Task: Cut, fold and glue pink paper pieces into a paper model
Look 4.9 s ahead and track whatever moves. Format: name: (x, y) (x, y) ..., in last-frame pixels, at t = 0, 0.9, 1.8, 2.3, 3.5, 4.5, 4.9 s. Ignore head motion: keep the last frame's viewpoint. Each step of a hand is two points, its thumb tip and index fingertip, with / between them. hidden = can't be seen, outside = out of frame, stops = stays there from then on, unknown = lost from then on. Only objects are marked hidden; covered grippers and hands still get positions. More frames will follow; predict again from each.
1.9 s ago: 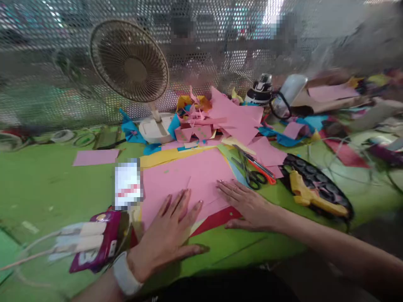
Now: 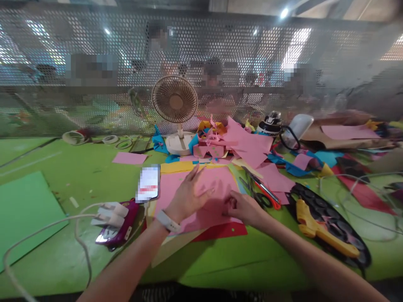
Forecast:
folded pink paper piece: (214, 193) (216, 188) (202, 169) (196, 168) (213, 193) (211, 225) (205, 226)
left hand: (212, 189)/(206, 167) (203, 184)/(212, 175) (189, 172)/(194, 165) (188, 170)/(189, 175) (202, 179)/(196, 167) (213, 207)/(219, 187) (209, 205)/(216, 185)
right hand: (223, 211)/(226, 205) (240, 264)/(233, 228) (218, 173)/(215, 170) (225, 168)/(220, 155) (227, 186)/(223, 183) (220, 202)/(222, 206) (217, 201)/(217, 202)

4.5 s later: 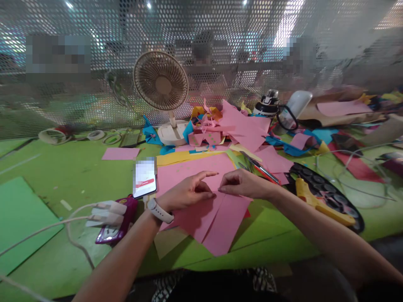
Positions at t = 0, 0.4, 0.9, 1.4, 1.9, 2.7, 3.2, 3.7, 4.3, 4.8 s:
folded pink paper piece: (214, 214) (208, 215) (215, 193) (214, 185) (213, 187) (210, 181) (212, 187) (215, 193) (216, 194) (219, 196)
left hand: (215, 195)/(219, 175) (210, 195)/(216, 174) (180, 172)/(178, 157) (210, 210)/(217, 190) (208, 212)/(211, 197) (198, 199)/(206, 193) (196, 196)/(205, 189) (195, 196)/(204, 195) (200, 215)/(207, 201) (193, 198)/(206, 185)
right hand: (222, 191)/(224, 194) (219, 190)/(218, 190) (231, 179)/(232, 182) (229, 178)/(228, 181) (237, 219)/(225, 193) (230, 189)/(225, 190) (238, 187)/(226, 181) (237, 193)/(226, 195) (242, 198)/(228, 197) (248, 190)/(234, 182)

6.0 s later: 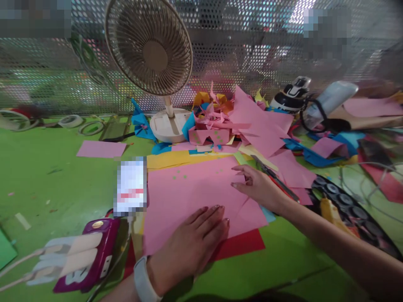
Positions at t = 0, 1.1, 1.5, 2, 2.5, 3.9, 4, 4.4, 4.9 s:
left hand: (214, 244)/(230, 226) (213, 236)/(223, 213) (212, 240)/(224, 215) (210, 239)/(225, 215) (212, 236)/(223, 213) stops
right hand: (234, 183)/(232, 171) (248, 225)/(233, 221) (249, 230)/(235, 225) (250, 231)/(235, 228) (251, 233)/(235, 228) (249, 228)/(236, 223) (249, 228)/(235, 223) (250, 227)/(236, 223) (250, 231)/(235, 228)

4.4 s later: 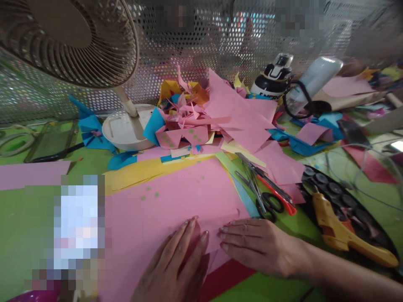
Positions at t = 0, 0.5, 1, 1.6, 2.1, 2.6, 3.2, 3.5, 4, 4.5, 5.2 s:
folded pink paper piece: (214, 235) (213, 241) (213, 242) (213, 242) (213, 243) (219, 240) (204, 250) (203, 251) (202, 239) (198, 242) (200, 245)
left hand: (196, 269)/(204, 241) (197, 269)/(207, 241) (199, 272)/(209, 241) (211, 297)/(211, 243) outside/(211, 246) outside/(212, 251) (222, 225)/(205, 235) (214, 230)/(197, 245) (181, 238)/(160, 263) (175, 236)/(155, 268) (180, 241)/(154, 267)
right hand: (241, 259)/(224, 253) (242, 259)/(224, 257) (243, 261)/(225, 258) (241, 270)/(224, 260) (220, 278)/(209, 219) (232, 216)/(236, 213) (215, 221)/(231, 218) (214, 226)/(230, 216) (231, 221)/(246, 214) (200, 227)/(217, 220) (215, 235)/(217, 202)

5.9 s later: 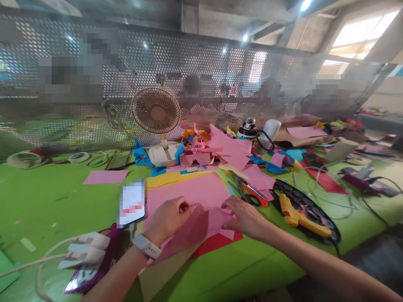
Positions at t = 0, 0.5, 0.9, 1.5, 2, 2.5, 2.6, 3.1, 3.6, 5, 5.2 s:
folded pink paper piece: (207, 220) (209, 199) (210, 196) (200, 197) (199, 196) (196, 196) hidden hidden hidden (200, 194) (200, 195)
red utility knife: (253, 190) (253, 190) (253, 190) (246, 181) (244, 175) (226, 189) (226, 189) (227, 202) (227, 205) (218, 210) (219, 209)
left hand: (195, 206)/(189, 211) (189, 196)/(182, 183) (207, 202)/(196, 182) (190, 199)/(194, 195) (207, 220)/(202, 195) (210, 235)/(205, 205) unknown
right hand: (224, 227)/(223, 210) (221, 210)/(219, 206) (206, 223)/(200, 222) (247, 188)/(244, 182) (249, 182)/(247, 178) (228, 192)/(225, 186) (229, 193)/(225, 186) (230, 205)/(224, 198) (231, 207)/(224, 202) (223, 213)/(216, 207) (225, 212)/(218, 206)

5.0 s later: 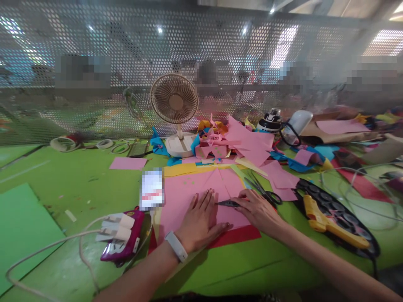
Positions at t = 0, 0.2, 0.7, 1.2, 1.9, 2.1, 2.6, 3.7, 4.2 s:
red utility knife: (236, 204) (236, 203) (233, 202) (231, 205) (235, 206) (233, 207) (230, 210) (228, 211) (219, 230)
left hand: (227, 226)/(220, 195) (221, 218)/(213, 190) (218, 229)/(209, 197) unknown
right hand: (239, 207)/(231, 200) (241, 206)/(234, 199) (231, 205)/(229, 199) (236, 208)/(231, 203) (234, 208)/(231, 204) (235, 210)/(231, 206) (234, 213)/(229, 208) (229, 214)/(226, 210) (229, 235)/(224, 225)

